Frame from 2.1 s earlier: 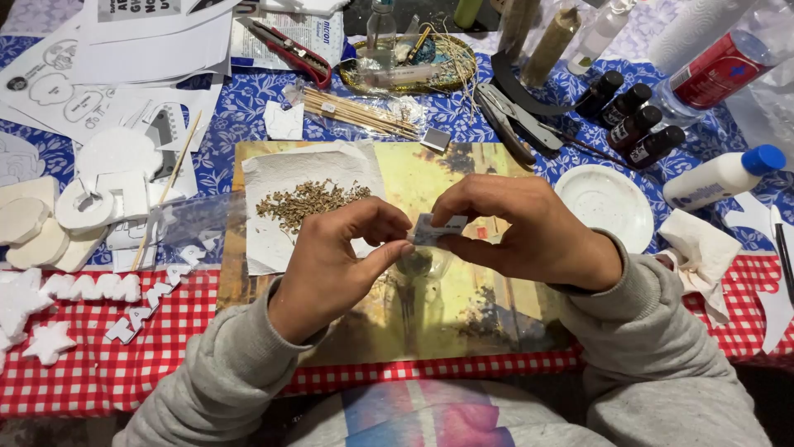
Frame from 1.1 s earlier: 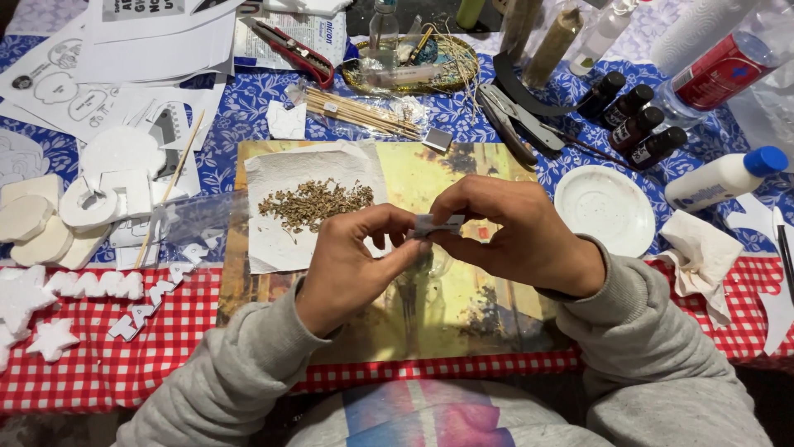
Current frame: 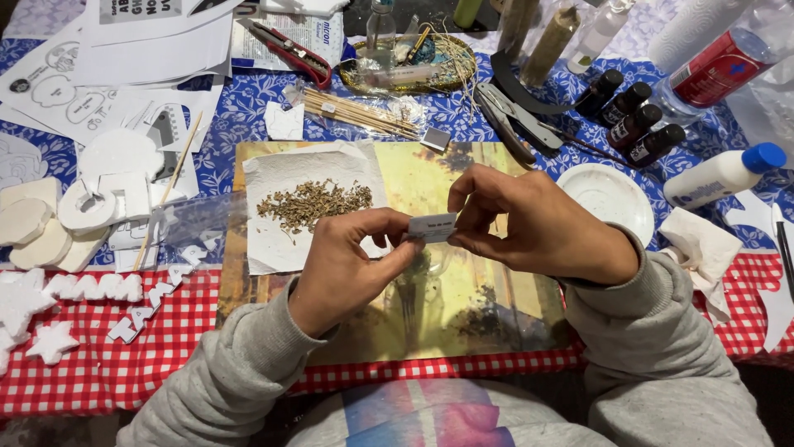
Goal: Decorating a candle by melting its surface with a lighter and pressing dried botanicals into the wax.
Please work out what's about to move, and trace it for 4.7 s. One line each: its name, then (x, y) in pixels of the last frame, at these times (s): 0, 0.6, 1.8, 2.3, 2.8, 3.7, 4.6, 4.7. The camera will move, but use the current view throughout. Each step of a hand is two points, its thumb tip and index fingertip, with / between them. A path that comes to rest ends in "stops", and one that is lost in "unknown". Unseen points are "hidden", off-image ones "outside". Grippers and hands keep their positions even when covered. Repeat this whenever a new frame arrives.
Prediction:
gray plier stapler: (514, 122) (514, 122) (488, 113) (525, 98) (489, 202) (466, 246) (462, 260) (461, 264)
right hand: (458, 244)/(458, 208) (449, 238)/(439, 202) (491, 148)/(522, 112) (557, 122)/(564, 90) (544, 166)/(522, 136) (498, 191)/(508, 179) (481, 204)/(511, 198) (488, 216)/(523, 215)

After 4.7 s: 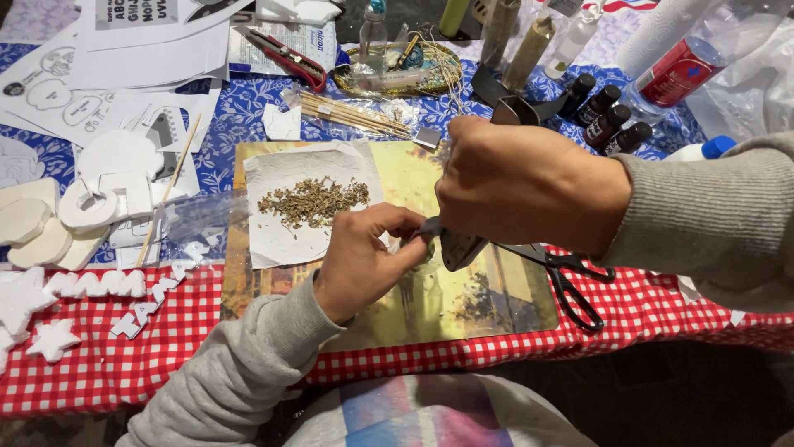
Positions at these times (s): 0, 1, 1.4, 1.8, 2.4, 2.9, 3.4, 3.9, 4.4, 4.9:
green candle in clear bag: (422, 260) (431, 250) (426, 254) (424, 256) (422, 255) (429, 247) (423, 252) (425, 233) (429, 224) (432, 220)
folded paper header label: (431, 226) (441, 221) (435, 217) (432, 218) (440, 214) (447, 210) (443, 216) (435, 154) (430, 160) (432, 169)
gray plier stapler: (463, 243) (477, 211) (459, 230) (456, 231) (450, 246) (517, 121) (485, 138) (475, 122) (491, 130) (491, 130)
left hand: (425, 238)/(432, 224) (422, 234)/(427, 219) (422, 234)/(423, 223) (416, 234)/(423, 220) (418, 235)/(422, 222) (422, 231)/(420, 216) (434, 286)/(419, 227) (426, 247)/(423, 218) (435, 224)/(429, 229) (429, 221)/(414, 227)
right hand: (486, 199)/(520, 197) (494, 159)/(499, 143) (474, 176)/(495, 165) (466, 176)/(477, 162) (480, 183)/(517, 187) (577, 114)/(573, 85) (463, 158)/(511, 170) (454, 138)/(506, 124) (461, 196)/(470, 198) (439, 236)/(442, 216)

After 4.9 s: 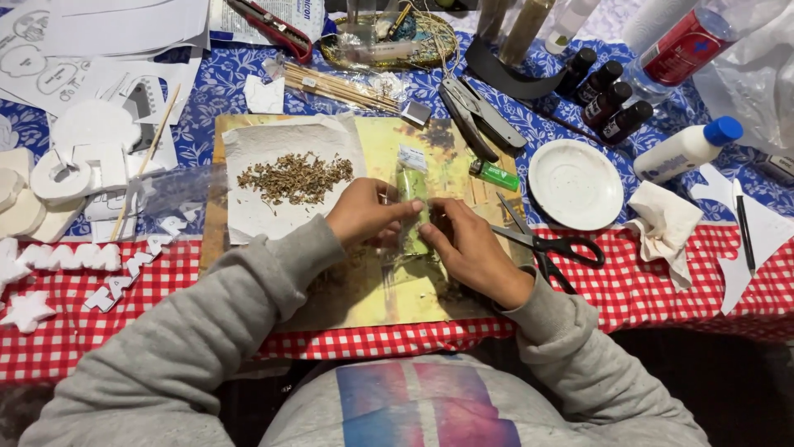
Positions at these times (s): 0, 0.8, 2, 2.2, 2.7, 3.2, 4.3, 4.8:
small gray-and-white square packet: (416, 112) (416, 112) (416, 112) (416, 112) (416, 112) (423, 128) (443, 123) (443, 123)
left hand: (416, 210)/(402, 216) (392, 258)/(383, 259) (406, 269)/(389, 257) (403, 270)/(391, 267) (409, 283)/(390, 271) (389, 270)/(372, 269) (391, 273)/(378, 269) (395, 276)/(382, 270)
right hand: (425, 226)/(429, 205) (436, 263)/(444, 259) (427, 267)/(436, 268) (430, 267)/(443, 272) (447, 163)/(463, 166) (429, 131)/(439, 130) (404, 89)/(411, 80) (390, 82)/(387, 73)

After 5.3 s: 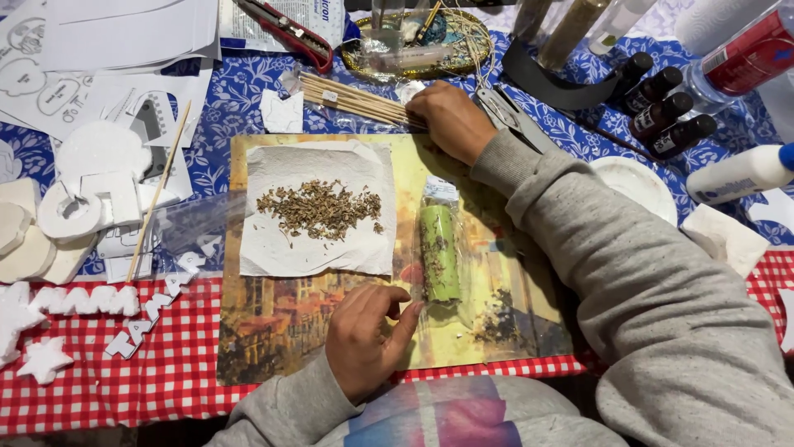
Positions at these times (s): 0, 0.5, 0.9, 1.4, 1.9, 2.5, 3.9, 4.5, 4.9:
right hand: (419, 112)/(406, 109) (419, 115)/(417, 105) (393, 102)/(390, 95) (406, 97)/(395, 86) (451, 101)/(447, 101) (411, 95)/(401, 91) (450, 115)/(455, 115) (359, 162)/(366, 158) (444, 111)/(448, 101)

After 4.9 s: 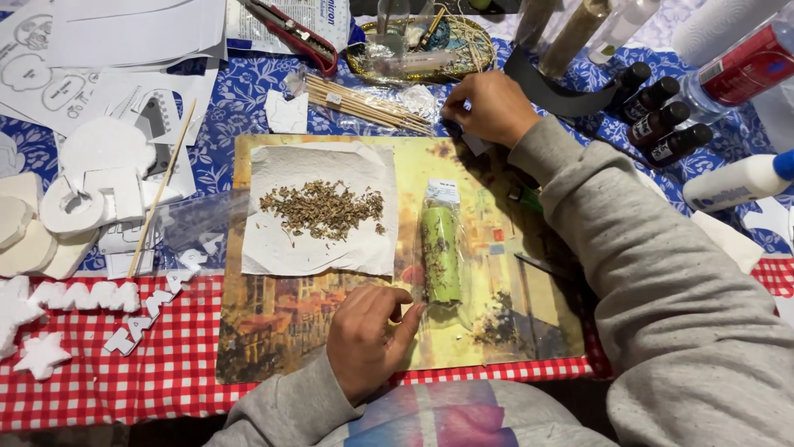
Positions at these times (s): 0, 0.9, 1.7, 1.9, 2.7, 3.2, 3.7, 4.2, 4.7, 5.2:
white sticker with round print: (419, 101) (419, 101) (419, 101) (419, 101) (414, 92) (456, 118) (463, 209) (446, 304) (442, 304) (439, 303)
left hand: (420, 308)/(406, 305) (414, 303)/(401, 301) (416, 304)/(404, 298) (415, 303)/(402, 298) (417, 300)/(405, 292) (417, 299)/(404, 292) (413, 285)/(412, 275) (438, 285)/(443, 272) (442, 283)/(449, 272) (444, 282)/(451, 277)
right hand: (446, 114)/(449, 105) (349, 179)/(341, 175) (384, 175)/(355, 159) (464, 78)/(444, 62) (414, 97)/(434, 91) (468, 105)/(476, 102) (472, 195)/(465, 181) (472, 284)/(458, 277) (467, 281)/(454, 280) (468, 280)/(452, 280)

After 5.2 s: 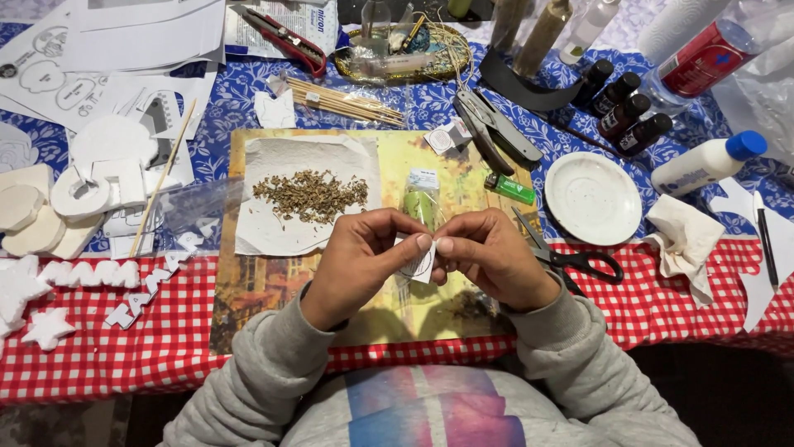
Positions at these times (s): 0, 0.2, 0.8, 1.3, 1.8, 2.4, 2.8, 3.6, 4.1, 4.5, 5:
white sticker with round print: (418, 258) (418, 259) (417, 260) (417, 263) (415, 266) (415, 269) (413, 270) (411, 252) (406, 221) (410, 221) (444, 229)
white sticker backing paper: hidden hidden hidden hidden hidden hidden hidden (439, 257) (423, 140) (424, 134) (424, 134)
left hand: (423, 241)/(430, 238) (423, 241)/(430, 239) (420, 240)/(428, 240) (420, 242)/(427, 243) (422, 245)/(430, 246) (423, 251)/(429, 249) (421, 252)/(427, 250) (419, 248)/(416, 246) (384, 207)/(386, 204) (386, 213)/(389, 208) (419, 249)/(419, 240)
right hand: (446, 243)/(433, 245) (446, 243)/(434, 248) (444, 245)/(431, 250) (444, 246)/(433, 252) (444, 250)/(434, 254) (445, 252)/(438, 257) (443, 254)/(436, 258) (449, 248)/(444, 252) (427, 130)/(438, 130) (436, 196)/(425, 194) (458, 229)/(452, 228)

